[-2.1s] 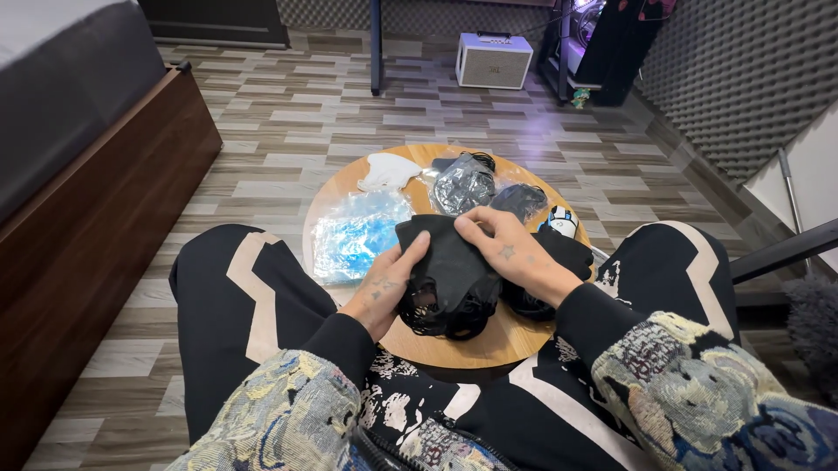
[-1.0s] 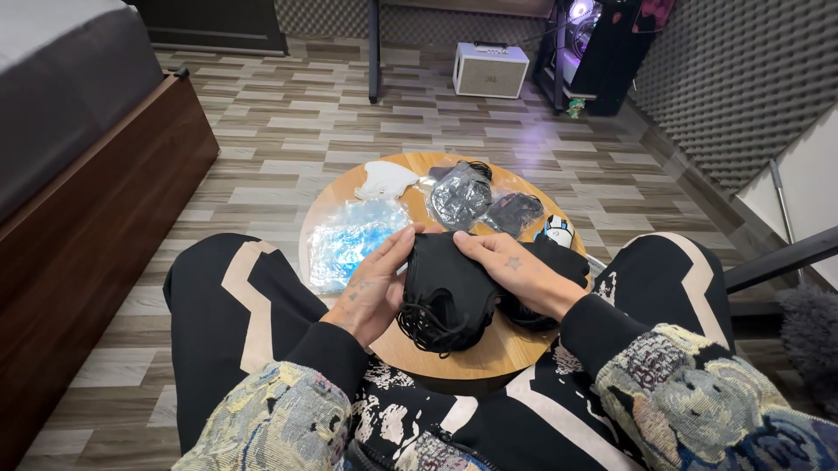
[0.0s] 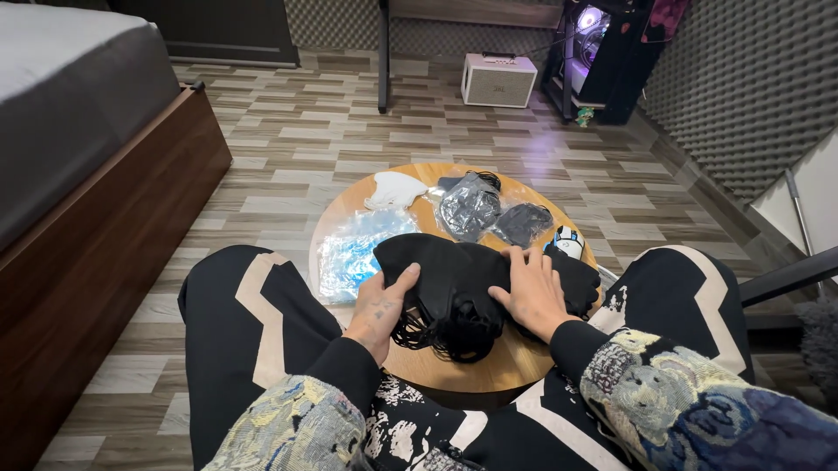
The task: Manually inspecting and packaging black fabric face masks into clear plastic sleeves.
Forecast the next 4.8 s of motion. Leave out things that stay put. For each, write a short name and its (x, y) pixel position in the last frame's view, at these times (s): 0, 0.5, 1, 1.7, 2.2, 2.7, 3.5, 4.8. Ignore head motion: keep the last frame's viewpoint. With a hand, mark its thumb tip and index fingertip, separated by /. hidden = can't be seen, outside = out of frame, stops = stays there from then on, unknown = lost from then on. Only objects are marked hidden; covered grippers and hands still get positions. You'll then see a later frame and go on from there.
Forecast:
stack of black face masks: (419, 266) (419, 265) (413, 253) (450, 277) (455, 285) (453, 287) (455, 285) (493, 255)
black face mask: (479, 272) (490, 257) (461, 298) hidden hidden hidden hidden hidden
left hand: (420, 258)/(413, 272) (419, 258)/(412, 271) (425, 256)/(420, 268) (430, 229)/(447, 252) (428, 237)/(428, 241) (412, 239)/(427, 238) (448, 266)/(430, 255) (369, 249)/(349, 251)
right hand: (493, 288)/(505, 257) (502, 247)/(512, 238) (484, 269)/(478, 271) (472, 251)/(485, 251) (467, 247)/(462, 257) (463, 248)/(455, 267) (452, 246)/(452, 247) (496, 241)/(497, 246)

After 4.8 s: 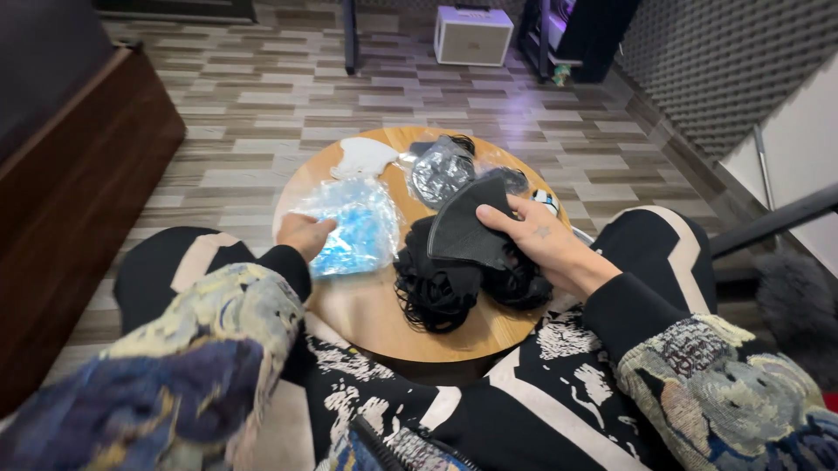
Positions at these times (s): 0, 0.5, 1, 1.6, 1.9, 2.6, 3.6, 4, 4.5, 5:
stack of black face masks: (469, 225) (475, 234) (474, 234) (479, 231) (487, 220) (413, 195) (504, 186) (494, 200) (486, 212) (507, 171)
clear plastic sleeve: (347, 229) (347, 229) (347, 229) (347, 217) (350, 186) (347, 147) (447, 155) (430, 170) (428, 186) (419, 188)
left hand: (340, 221)/(319, 224) (337, 245)/(295, 239) (308, 246)/(285, 238) (312, 212)/(305, 206) (337, 178)/(326, 167) (327, 155)/(309, 151) (333, 231)/(285, 219) (389, 128)/(414, 169) (428, 165)/(426, 180) (429, 194)/(417, 188)
right hand: (471, 210)/(473, 215) (480, 216)/(479, 222) (479, 215)/(479, 224) (481, 213)/(481, 218) (497, 204)/(491, 213) (419, 173)/(421, 178) (515, 164)/(513, 156) (502, 180)/(497, 173) (495, 195)/(489, 180) (510, 147)/(511, 140)

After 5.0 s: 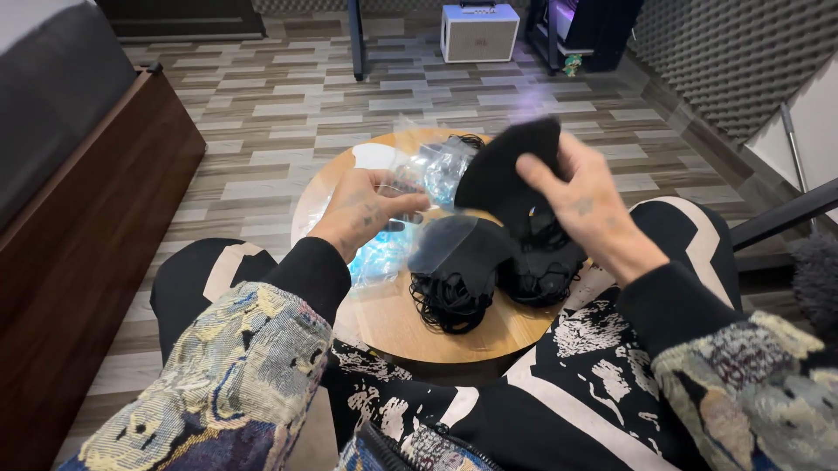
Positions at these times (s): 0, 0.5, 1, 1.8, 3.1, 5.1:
stack of black face masks: (511, 177) (492, 180) (459, 231) (457, 224) (457, 170) hidden
clear plastic sleeve: (426, 199) (448, 220) (456, 236) (461, 219) (455, 148) hidden
left hand: (435, 204)/(424, 198) (454, 213)/(448, 194) (468, 211)/(466, 192) (448, 213)/(439, 201) (431, 169)/(428, 165) (296, 199)/(303, 206)
right hand: (511, 154)/(513, 146) (474, 173)/(479, 168) (475, 206)/(460, 200) (465, 203)/(465, 209) (489, 188)/(485, 192) outside

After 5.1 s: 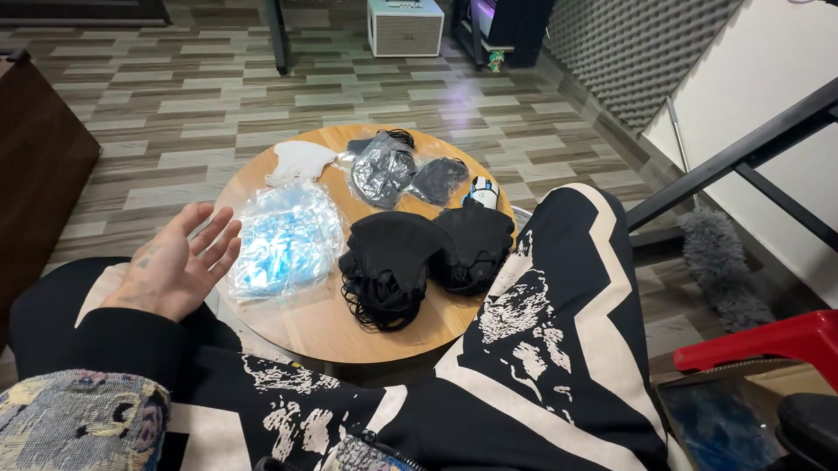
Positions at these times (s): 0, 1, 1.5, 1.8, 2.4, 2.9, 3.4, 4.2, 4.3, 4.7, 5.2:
stack of black face masks: (393, 246) (393, 246) (393, 246) (393, 246) (393, 246) (408, 203) (330, 261) (300, 262) (298, 262) (301, 259) (298, 244)
left hand: (198, 204)/(208, 211) (214, 213)/(221, 221) (284, 231)/(288, 235) (287, 245)/(290, 247) (291, 247)/(296, 251) (294, 233)/(296, 239) (342, 232)/(344, 227) (298, 236)/(295, 244) (299, 236)/(296, 245) (298, 238)/(294, 240) (289, 226)/(297, 231)

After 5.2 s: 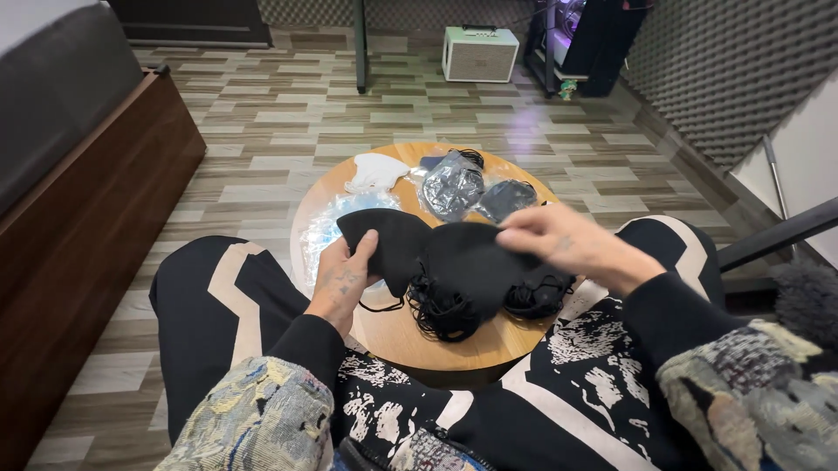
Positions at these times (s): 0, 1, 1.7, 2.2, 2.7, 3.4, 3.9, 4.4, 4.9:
stack of black face masks: (386, 243) (411, 264) (420, 268) (419, 259) (386, 248) (386, 247) (382, 244) (402, 248) (410, 257)
black face mask: hidden hidden hidden hidden (454, 256) (464, 250) (452, 272) (409, 245) hidden
left hand: (377, 227)/(379, 233) (396, 223)/(402, 231) (383, 217)/(390, 217) (415, 234)/(421, 253) (383, 228)/(380, 242) (381, 227)/(377, 241) (374, 230)/(374, 236) (392, 233)/(405, 239) (387, 222)/(404, 237)
right hand: (506, 229)/(494, 235) (425, 227)/(426, 223) (436, 233)/(426, 240) (429, 210)/(423, 215) (471, 265)/(479, 237) (488, 235)/(494, 230) (480, 237)/(471, 233) (424, 222)/(434, 217) (421, 216)/(419, 219)

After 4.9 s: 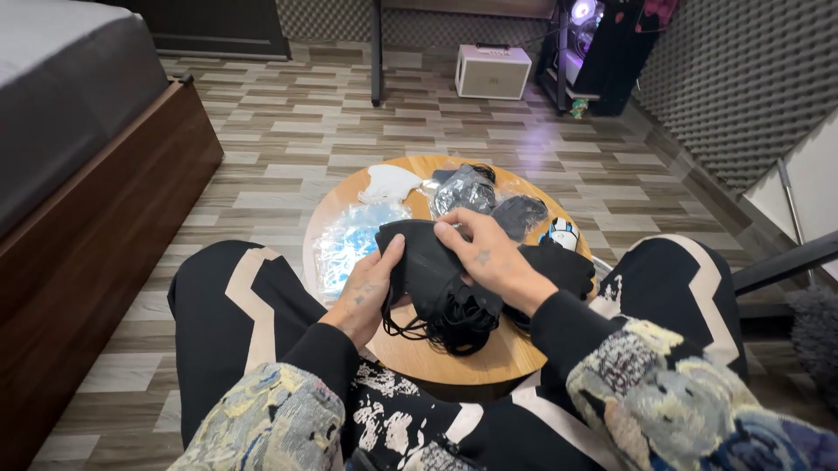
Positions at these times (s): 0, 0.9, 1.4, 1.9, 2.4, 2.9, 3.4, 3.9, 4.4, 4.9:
stack of black face masks: (424, 264) (436, 264) (421, 259) (402, 262) (406, 263) (400, 255) (418, 262) (429, 270) (432, 272) (437, 275)
black face mask: hidden hidden hidden (468, 268) (475, 261) (505, 229) (439, 270) hidden hidden hidden
left hand: (404, 229)/(418, 245) (388, 218)/(405, 210) (413, 240)/(417, 255) (397, 245)/(398, 258) (400, 250)/(402, 261) (395, 242)/(397, 252) (419, 244)/(421, 254) (403, 223)/(431, 253) (419, 236)/(429, 260) (396, 231)/(410, 225)
right hand: (436, 224)/(433, 227) (444, 218)/(431, 217) (459, 215)/(457, 216) (483, 277)/(491, 245) (491, 270)/(505, 244) (521, 221)/(520, 231) (459, 250)/(457, 247) (456, 255)/(467, 257) (453, 242)/(452, 240) (458, 243)/(445, 248)

